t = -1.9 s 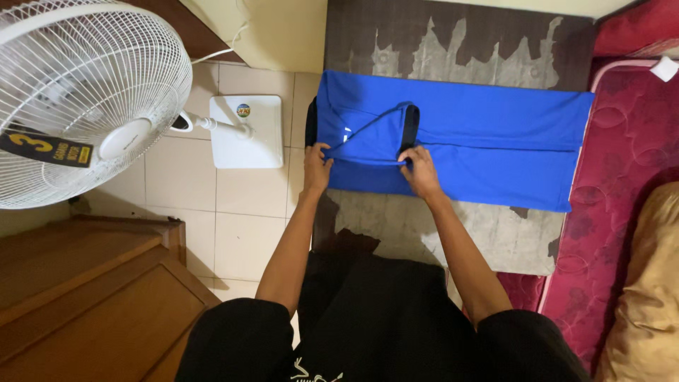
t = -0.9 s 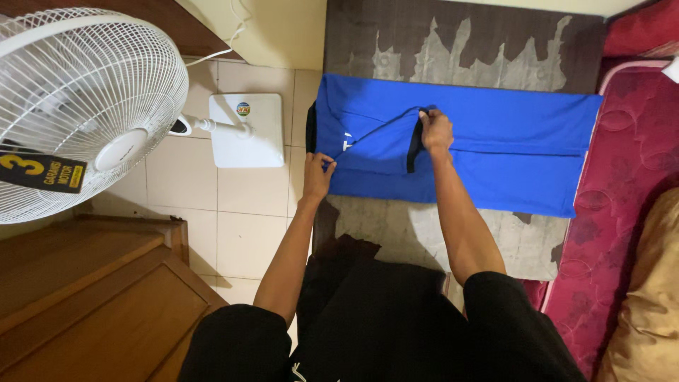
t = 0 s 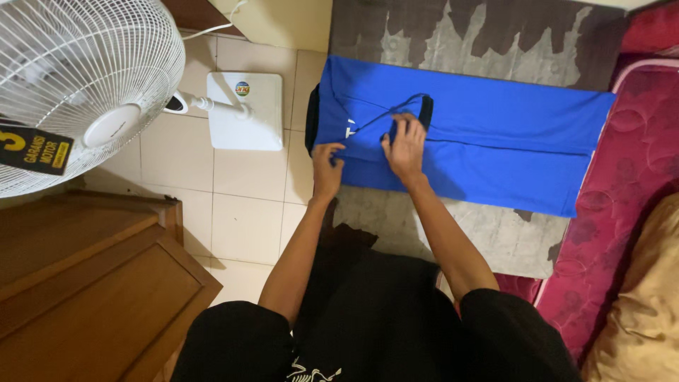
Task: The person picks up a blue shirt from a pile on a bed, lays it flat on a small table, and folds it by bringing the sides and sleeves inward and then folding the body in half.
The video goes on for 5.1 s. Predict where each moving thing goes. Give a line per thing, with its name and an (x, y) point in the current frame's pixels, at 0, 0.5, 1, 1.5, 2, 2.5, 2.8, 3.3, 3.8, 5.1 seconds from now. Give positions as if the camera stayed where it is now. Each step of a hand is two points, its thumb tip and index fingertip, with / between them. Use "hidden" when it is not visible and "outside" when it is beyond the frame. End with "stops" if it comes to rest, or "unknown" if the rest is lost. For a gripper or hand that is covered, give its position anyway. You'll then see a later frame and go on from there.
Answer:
blue polo shirt with black collar: (451, 138) (452, 138) (453, 139) (456, 140) (458, 139) (452, 141) (454, 147) (471, 161) (482, 151) (508, 128)
left hand: (338, 162)/(339, 148) (325, 163)/(310, 156) (325, 161)/(311, 148) (300, 155)/(300, 147) (313, 166)/(303, 157) (383, 210)/(379, 195) (433, 208)/(432, 186) (460, 217)/(470, 199) (558, 191)/(588, 178) (597, 158)/(595, 158)
right hand: (386, 136)/(396, 117) (390, 123)/(409, 97) (393, 124)/(412, 97) (494, 174)/(519, 161) (557, 210)/(587, 208) (564, 216)/(583, 220) (569, 225)/(575, 226) (575, 246)/(581, 244) (579, 213)/(594, 220) (593, 200)/(603, 208)

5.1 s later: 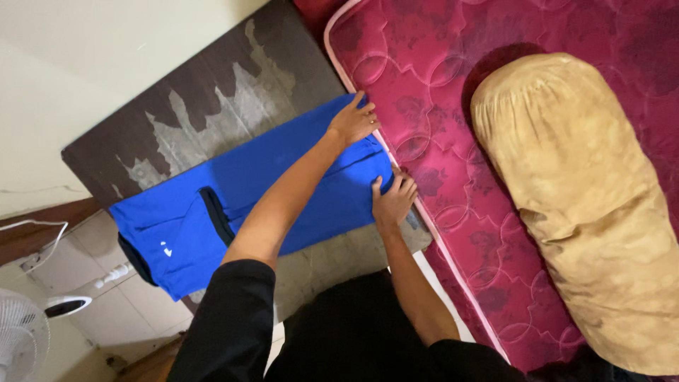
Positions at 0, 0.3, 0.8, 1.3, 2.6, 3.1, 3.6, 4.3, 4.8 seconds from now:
blue polo shirt with black collar: (249, 191) (243, 199) (264, 240) (238, 254) (218, 253) (218, 256) (218, 256) (223, 265) (252, 283)
left hand: (368, 130)/(373, 126) (362, 134)/(364, 130) (335, 153)/(335, 152) (274, 180)/(278, 175) (208, 216)/(187, 199) (187, 237)/(167, 227) (309, 296)/(304, 284) (320, 281)/(321, 273) (323, 338)/(319, 327)
right hand: (379, 178)/(397, 174) (378, 189)/(386, 181) (376, 214)/(387, 205) (307, 267)/(315, 255) (248, 306)/(242, 297) (284, 266)/(283, 262) (291, 170)/(292, 163) (280, 183)/(285, 175) (354, 262)/(360, 254)

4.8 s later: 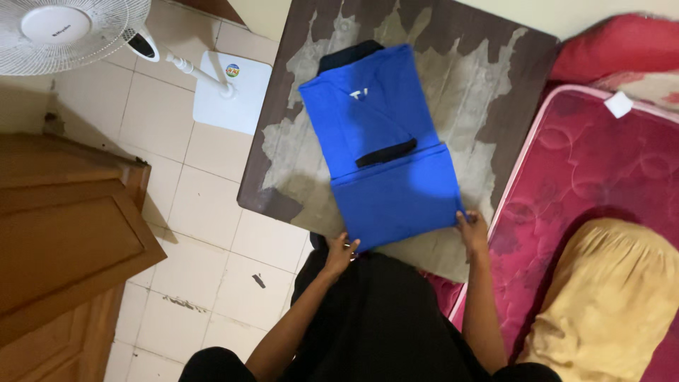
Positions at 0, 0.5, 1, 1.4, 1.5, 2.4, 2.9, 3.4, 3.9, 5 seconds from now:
blue polo shirt with black collar: (382, 146) (375, 166) (370, 164) (373, 159) (372, 156) (372, 153) (375, 152) (372, 151) (368, 150) (374, 169)
left hand: (359, 240)/(354, 233) (314, 236)/(312, 227) (318, 201)/(309, 189) (323, 194)/(320, 193) (317, 191)/(320, 192) (327, 180)/(324, 176) (331, 178)/(327, 179) (327, 176)/(316, 173) (349, 201)/(346, 179) (315, 247)/(304, 226)
right hand: (456, 207)/(462, 207) (408, 253)/(423, 252) (423, 212)/(434, 208) (423, 198)/(425, 198) (427, 195)/(421, 196) (406, 191)/(417, 185) (408, 188)/(418, 182) (415, 186)/(430, 179) (370, 199)/(381, 183) (381, 226)/(393, 208)

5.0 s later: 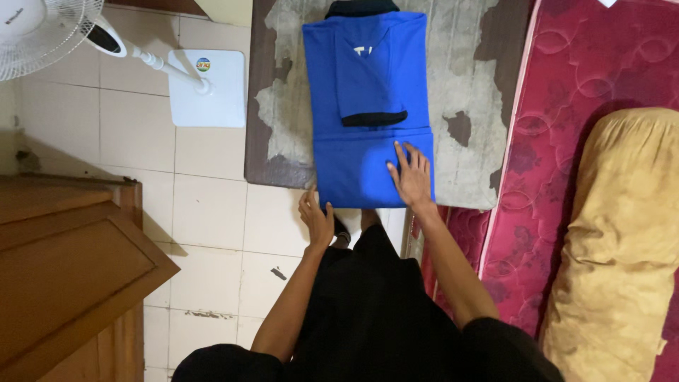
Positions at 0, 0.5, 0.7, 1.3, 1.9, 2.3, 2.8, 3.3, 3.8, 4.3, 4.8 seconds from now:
blue polo shirt with black collar: (370, 109) (376, 114) (375, 116) (370, 138) (362, 102) (367, 94) (363, 95) (366, 90) (368, 98) stops
left hand: (329, 204)/(314, 185) (333, 208)/(319, 198) (328, 203)/(328, 202) (304, 215)/(299, 205) (299, 139)/(298, 132) (309, 57)/(306, 57) (308, 45)/(306, 49) (304, 56)/(290, 48) (314, 121)/(296, 113) (314, 118)/(307, 102) (356, 90)/(348, 64)
right hand: (391, 165)/(398, 143) (429, 196)/(447, 188) (430, 201)/(444, 198) (425, 224)/(430, 219) (443, 154)/(446, 147) (437, 58)/(434, 63) (426, 44)/(427, 50) (426, 53)/(444, 43) (420, 135)/(427, 142) (417, 122)/(428, 114) (385, 90)/(405, 68)

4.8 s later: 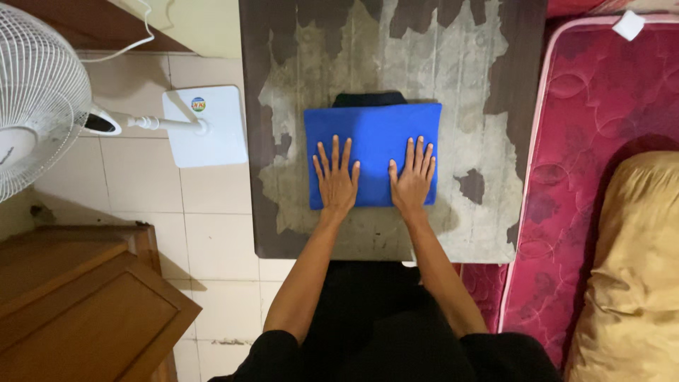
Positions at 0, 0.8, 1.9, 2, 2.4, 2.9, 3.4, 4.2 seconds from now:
blue polo shirt with black collar: (372, 153) (372, 153) (374, 162) (372, 168) (372, 171) (387, 168) (406, 168) (420, 194)
left hand: (360, 163)/(350, 139) (338, 133)/(332, 108) (325, 184)/(305, 170) (326, 183)/(305, 172) (330, 184)/(323, 169) (383, 193)/(371, 159) (470, 222)/(471, 180) (456, 232)/(462, 215)
right hand: (390, 161)/(410, 139) (412, 128)/(434, 106) (429, 211)/(440, 191) (424, 219)/(437, 201) (423, 224)/(436, 207) (400, 153)/(396, 141) (425, 179)/(413, 161) (489, 202)/(490, 198)

